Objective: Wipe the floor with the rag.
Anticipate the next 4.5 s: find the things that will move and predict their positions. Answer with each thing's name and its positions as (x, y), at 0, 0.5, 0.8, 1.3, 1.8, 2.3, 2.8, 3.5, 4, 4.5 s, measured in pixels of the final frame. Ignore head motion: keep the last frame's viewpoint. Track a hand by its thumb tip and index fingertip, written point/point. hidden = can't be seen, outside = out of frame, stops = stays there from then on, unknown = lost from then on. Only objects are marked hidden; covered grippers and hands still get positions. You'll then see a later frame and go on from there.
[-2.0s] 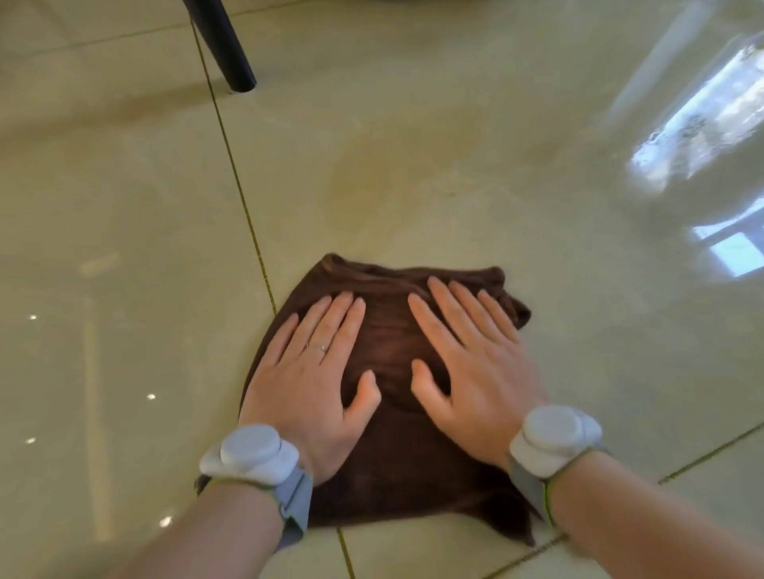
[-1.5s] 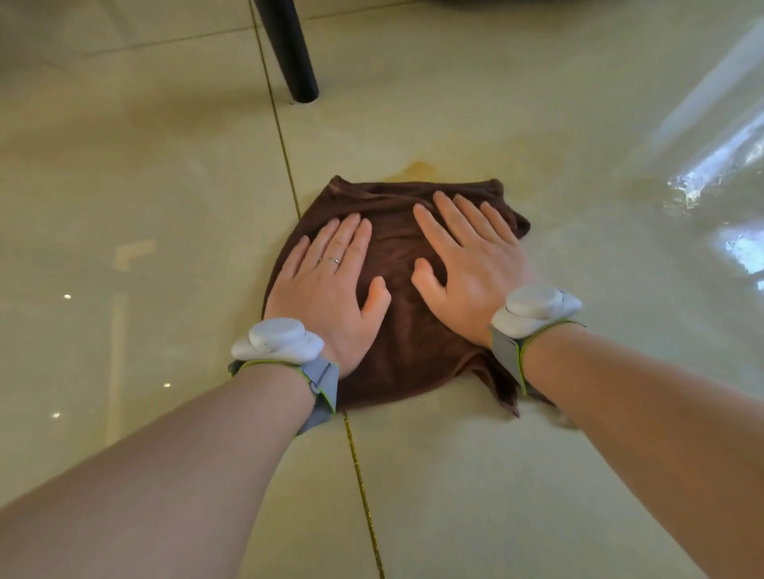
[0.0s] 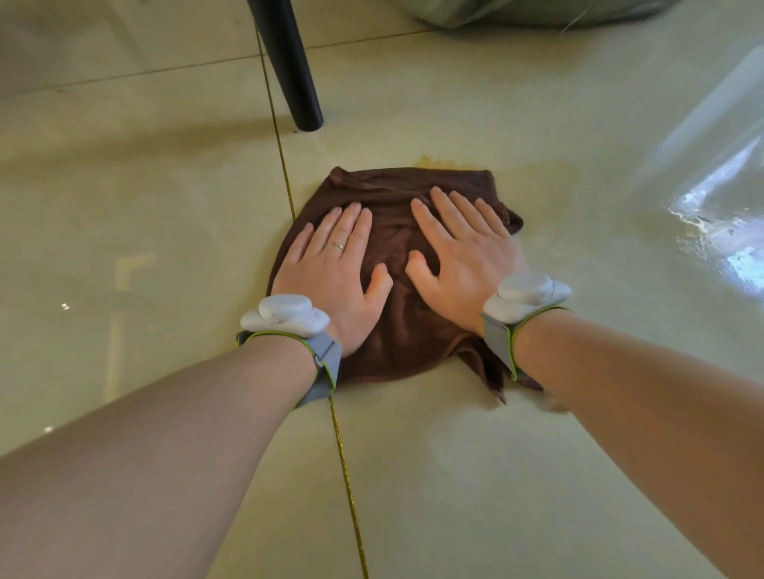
brown rag: (396, 275) (468, 474) (508, 398) (492, 249) (449, 394) (464, 388) (398, 235) (507, 252) (574, 458) (590, 316)
left hand: (379, 261)/(363, 209) (452, 469)/(439, 381) (490, 385)/(488, 310) (473, 238)/(468, 189) (433, 394)/(416, 322) (449, 361)/(441, 290) (384, 211)/(377, 164) (503, 242)/(491, 192) (571, 447)/(566, 364) (595, 289)/(587, 230)
right hand: (413, 251)/(420, 197) (507, 460)/(509, 373) (545, 374)/(554, 305) (516, 230)/(526, 182) (476, 380)/(485, 304) (497, 361)/(502, 290) (423, 218)/(426, 170) (534, 240)/(546, 194) (623, 461)/(638, 385) (637, 294)/(646, 242)

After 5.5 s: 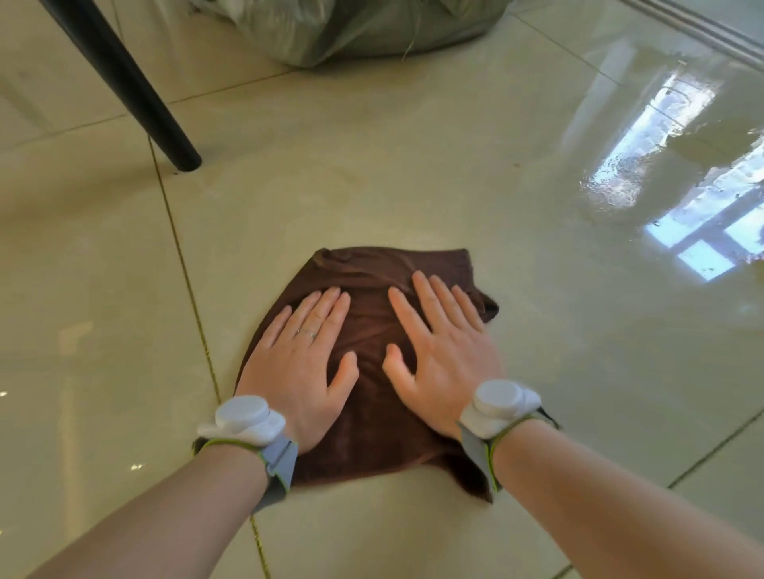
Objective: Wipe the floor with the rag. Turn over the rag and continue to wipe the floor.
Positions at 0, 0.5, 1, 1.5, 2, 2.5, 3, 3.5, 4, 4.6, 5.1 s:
brown rag: (370, 358) (374, 384) (369, 390) (429, 166) (385, 380) (368, 323) (318, 252) (371, 398) (344, 282) (294, 196) (375, 311)
left hand: (348, 354)/(343, 299) (330, 301)/(323, 237) (307, 265)/(312, 260) (294, 236)/(293, 211) (313, 390)/(307, 333) (357, 297)/(340, 259) (305, 236)/(286, 201) (348, 386)/(324, 335) (326, 254)/(309, 215) (279, 182)/(260, 153) (362, 299)/(338, 258)
right hand: (390, 348)/(397, 291) (437, 322)/(426, 267) (456, 310)/(442, 302) (504, 260)/(503, 224) (421, 381)/(432, 332) (382, 307)/(396, 261) (331, 240)/(343, 200) (380, 397)/(397, 339) (355, 265)/(370, 223) (304, 185)/(316, 152) (389, 301)/(396, 258)

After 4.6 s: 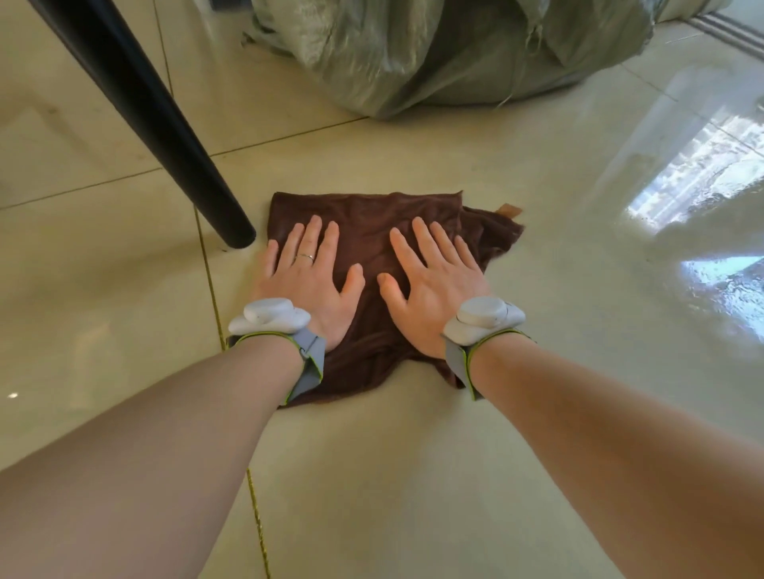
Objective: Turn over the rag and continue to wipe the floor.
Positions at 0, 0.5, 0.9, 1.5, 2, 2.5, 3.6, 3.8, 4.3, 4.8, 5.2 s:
brown rag: (370, 286) (489, 478) outside outside outside outside outside outside outside outside outside
left hand: (352, 266)/(327, 225) (475, 464)/(432, 387) outside outside outside outside outside outside outside outside outside
right hand: (385, 275)/(398, 228) (518, 479)/(515, 399) outside outside outside outside outside outside outside outside outside

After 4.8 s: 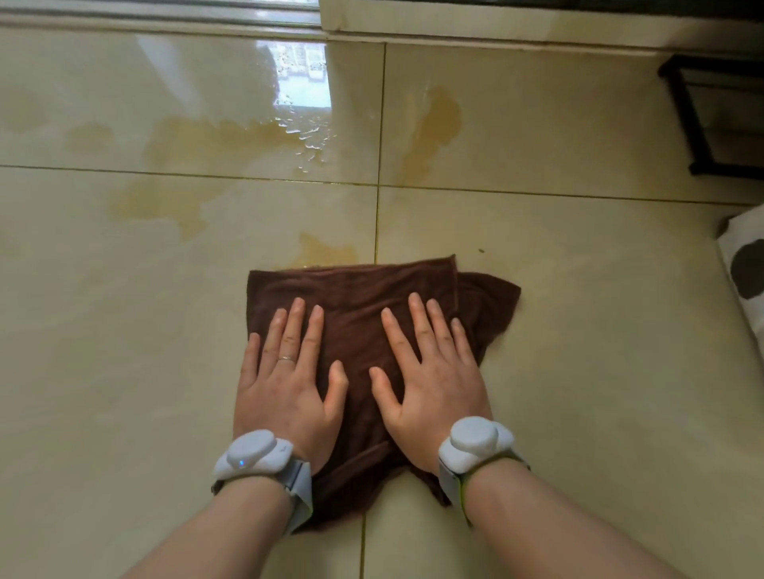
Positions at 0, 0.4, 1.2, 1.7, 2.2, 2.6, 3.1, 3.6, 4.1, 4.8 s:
brown rag: (358, 376) (355, 308) (392, 424) (383, 282) (394, 314) (397, 370) (409, 230) (415, 245) (409, 321) (426, 174)
left hand: (334, 358)/(313, 305) (335, 296)/(312, 249) (366, 415)/(346, 356) (365, 256)/(345, 209) (374, 306)/(354, 256) (375, 345)/(355, 293) (393, 207)/(372, 166) (397, 230)/(379, 187) (387, 303)/(370, 255) (413, 151)/(391, 115)
right hand: (379, 364)/(392, 307) (371, 292)/(383, 244) (411, 427)/(429, 365) (403, 263)/(415, 218) (409, 316)/(425, 265) (414, 357)/(431, 304) (424, 208)/(439, 170) (432, 239)/(446, 195) (426, 311)/(441, 261) (439, 153)/(450, 120)

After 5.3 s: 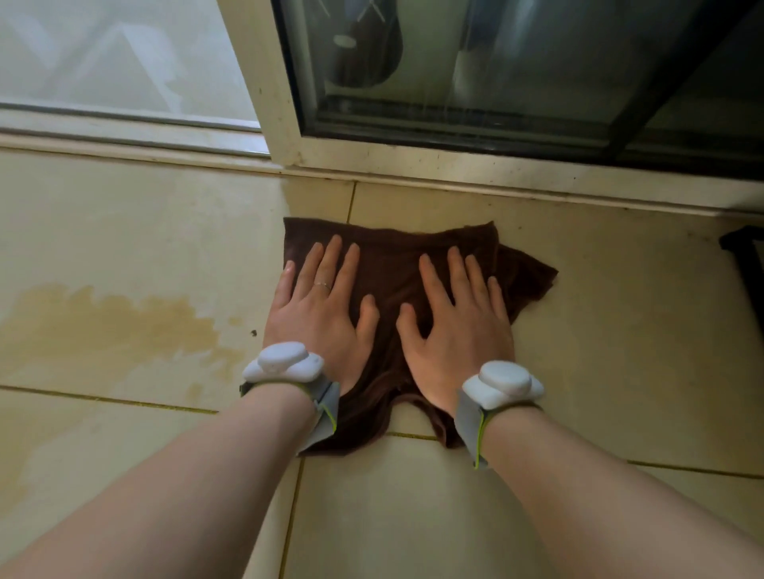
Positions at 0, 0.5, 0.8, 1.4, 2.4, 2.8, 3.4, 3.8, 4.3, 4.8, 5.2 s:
brown rag: (389, 322) (388, 350) (401, 446) (425, 261) (457, 473) (500, 398) (503, 342) (529, 533) (585, 461) (546, 412) outside
left hand: (367, 295)/(350, 243) (366, 338)/(347, 278) (375, 426)/(353, 356) (408, 237)/(394, 193) (430, 458)/(405, 379) (483, 372)/(461, 305) (486, 330)/(467, 272) (504, 526)/(476, 441) (572, 433)/(548, 358) (530, 406)/(512, 337) (323, 577)/(305, 484)
right hand: (410, 305)/(430, 256) (409, 349)/(430, 292) (426, 441)/(449, 375) (443, 247)/(466, 210) (483, 473)/(500, 398) (529, 382)/(549, 321) (529, 332)/(549, 277) (553, 535)/(581, 453) (620, 440)/(648, 379) (570, 406)/(602, 350) outside/(416, 497)

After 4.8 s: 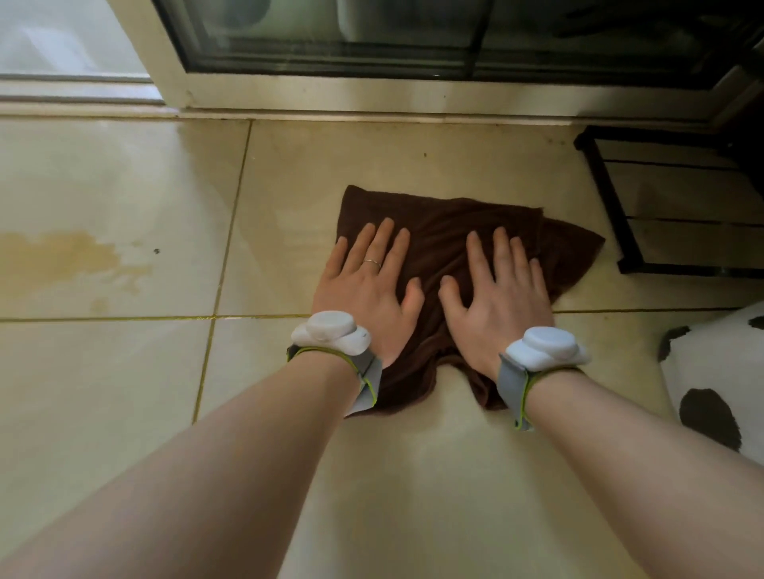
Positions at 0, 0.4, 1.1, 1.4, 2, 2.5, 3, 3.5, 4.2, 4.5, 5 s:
brown rag: (432, 289) (265, 452) (227, 297) (216, 299) (157, 487) (139, 329) (118, 339) (94, 445) (81, 329) (52, 382) (35, 476)
left hand: (411, 278)/(397, 231) (233, 435)/(214, 367) (191, 274)/(173, 225) (179, 294)/(162, 242) (106, 470)/(83, 397) (88, 307)/(64, 255) (62, 334)/(42, 276) (39, 437)/(17, 367) (15, 311)/outside outside outside
right hand: (448, 278)/(476, 234) (290, 447)/(319, 367) (235, 270)/(261, 214) (227, 278)/(254, 222) (171, 464)/(196, 375) (137, 296)/(161, 234) (126, 319)/(145, 253) (99, 428)/(123, 337) (79, 297)/(97, 234) (56, 370)/(79, 291) (40, 452)/(60, 355)

